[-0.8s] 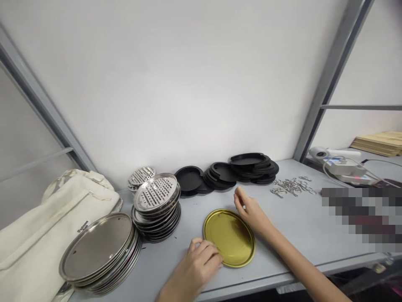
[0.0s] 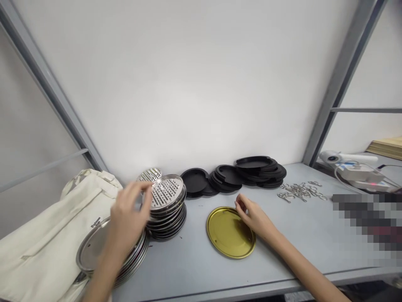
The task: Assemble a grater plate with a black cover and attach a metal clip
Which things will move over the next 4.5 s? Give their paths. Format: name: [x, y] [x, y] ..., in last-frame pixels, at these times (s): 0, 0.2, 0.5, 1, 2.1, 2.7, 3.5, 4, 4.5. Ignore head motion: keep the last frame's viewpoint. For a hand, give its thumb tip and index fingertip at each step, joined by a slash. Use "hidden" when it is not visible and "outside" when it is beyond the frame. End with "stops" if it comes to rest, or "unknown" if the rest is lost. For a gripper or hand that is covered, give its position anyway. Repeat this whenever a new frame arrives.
perforated silver grater disc: [150, 176] [150, 176] [150, 176] [150, 175] [172, 158] [229, 223] [233, 228] [230, 223] [232, 221]
left hand: [153, 194]/[156, 190] [141, 176]/[142, 177] [148, 180]/[147, 181] [146, 180]/[144, 182] [158, 164]/[160, 166] [219, 220]/[215, 223] [217, 220]/[218, 223] [218, 215]/[216, 205] [222, 216]/[219, 213]
right hand: [238, 204]/[239, 208] [237, 205]/[239, 208] [237, 205]/[238, 209] [237, 205]/[239, 209] [237, 200]/[234, 205] [234, 204]/[230, 205] [235, 202]/[235, 209] [237, 200]/[234, 200] [239, 202]/[236, 202]

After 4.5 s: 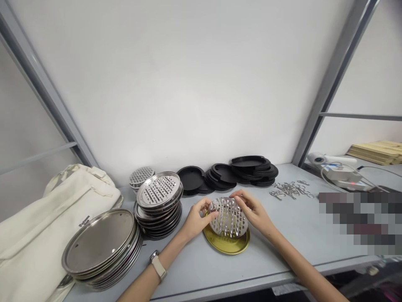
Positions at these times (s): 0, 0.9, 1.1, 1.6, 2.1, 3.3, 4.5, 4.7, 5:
perforated silver grater disc: [228, 217] [229, 228] [228, 229] [227, 230] [227, 230] [227, 230] [226, 227] [225, 225] [225, 222]
left hand: [218, 212]/[215, 210] [208, 212]/[209, 214] [208, 212]/[209, 214] [208, 212]/[210, 214] [207, 208]/[206, 214] [207, 209]/[208, 214] [206, 210]/[205, 214] [205, 210]/[205, 213] [203, 215]/[204, 205]
right hand: [235, 198]/[232, 199] [227, 212]/[221, 207] [225, 218]/[219, 208] [225, 218]/[219, 209] [227, 208]/[225, 211] [223, 217]/[217, 214] [224, 213]/[215, 210] [232, 206]/[225, 204] [247, 213]/[244, 212]

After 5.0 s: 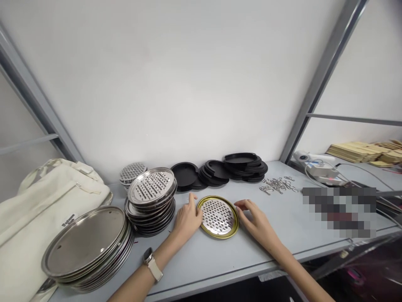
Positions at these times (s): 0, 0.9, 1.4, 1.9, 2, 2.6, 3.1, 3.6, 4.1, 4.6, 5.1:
gold round metal tray: [217, 217] [217, 225] [216, 225] [216, 225] [216, 225] [215, 222] [217, 224] [219, 228] [220, 227] [219, 227] [216, 225]
perforated silver grater disc: [217, 216] [218, 224] [216, 224] [216, 225] [216, 224] [215, 221] [217, 223] [219, 224] [221, 223] [223, 219] [236, 203]
left hand: [197, 210]/[198, 201] [203, 210]/[209, 208] [198, 208]/[204, 205] [197, 206]/[201, 200] [198, 205]/[201, 200] [197, 203]/[202, 201] [198, 203]/[202, 203] [201, 205]/[204, 204] [203, 205]/[204, 204] [203, 204]/[203, 205] [198, 205]/[199, 202]
right hand: [239, 207]/[236, 206] [225, 208]/[217, 206] [216, 208]/[210, 209] [216, 209]/[210, 209] [216, 209]/[210, 208] [222, 203]/[215, 200] [219, 203]/[214, 203] [221, 199]/[223, 206] [220, 199]/[224, 206] [224, 196]/[229, 202] [245, 190]/[245, 193]

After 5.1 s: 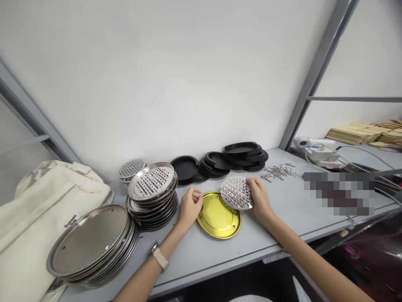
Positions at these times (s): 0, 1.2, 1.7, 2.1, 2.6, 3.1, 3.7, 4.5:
perforated silver grater disc: [238, 193] [221, 218] [221, 219] [221, 215] [222, 216] [222, 216] [220, 216] [221, 212]
left hand: [200, 198]/[201, 194] [202, 199]/[207, 198] [203, 199]/[208, 199] [203, 199]/[208, 199] [203, 200]/[209, 200] [203, 200]/[208, 200] [202, 200]/[207, 199] [200, 206]/[202, 199]
right hand: [246, 179]/[246, 183] [227, 237]/[219, 210] [228, 233]/[220, 211] [227, 229]/[221, 209] [227, 230]/[218, 208] [228, 228]/[215, 213] [223, 230]/[213, 203] [237, 215]/[235, 201]

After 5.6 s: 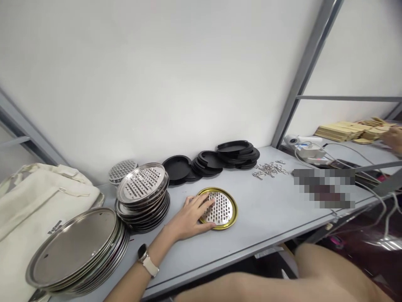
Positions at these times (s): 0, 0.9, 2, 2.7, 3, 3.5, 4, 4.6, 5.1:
left hand: [215, 225]/[218, 200] [217, 235]/[217, 201] [218, 235]/[204, 185] [219, 236]/[205, 186] [219, 236]/[205, 186] [219, 236]/[208, 190] [217, 237]/[208, 192] [217, 237]/[207, 191] [218, 236]/[203, 185]

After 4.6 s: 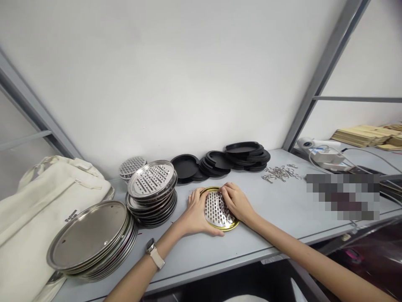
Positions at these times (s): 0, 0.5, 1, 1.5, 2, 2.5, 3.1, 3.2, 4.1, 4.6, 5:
perforated silver grater disc: [220, 209] [220, 209] [221, 211] [221, 209] [221, 209] [220, 206] [220, 207] [221, 207] [219, 201] [230, 185] [235, 180]
left hand: [223, 239]/[214, 191] [224, 238]/[209, 186] [224, 239]/[213, 187] [224, 237]/[216, 191] [224, 238]/[217, 189] [224, 235]/[214, 189] [224, 236]/[215, 190] [224, 236]/[215, 190] [224, 233]/[210, 185] [217, 208]/[207, 185] [208, 198]/[205, 186]
right hand: [222, 188]/[219, 196] [223, 189]/[219, 192] [224, 189]/[220, 194] [228, 186]/[223, 188] [227, 188]/[222, 186] [223, 190]/[222, 191] [220, 190]/[221, 193] [221, 190]/[221, 193] [225, 187]/[225, 189] [240, 178]/[241, 180] [245, 178]/[245, 180]

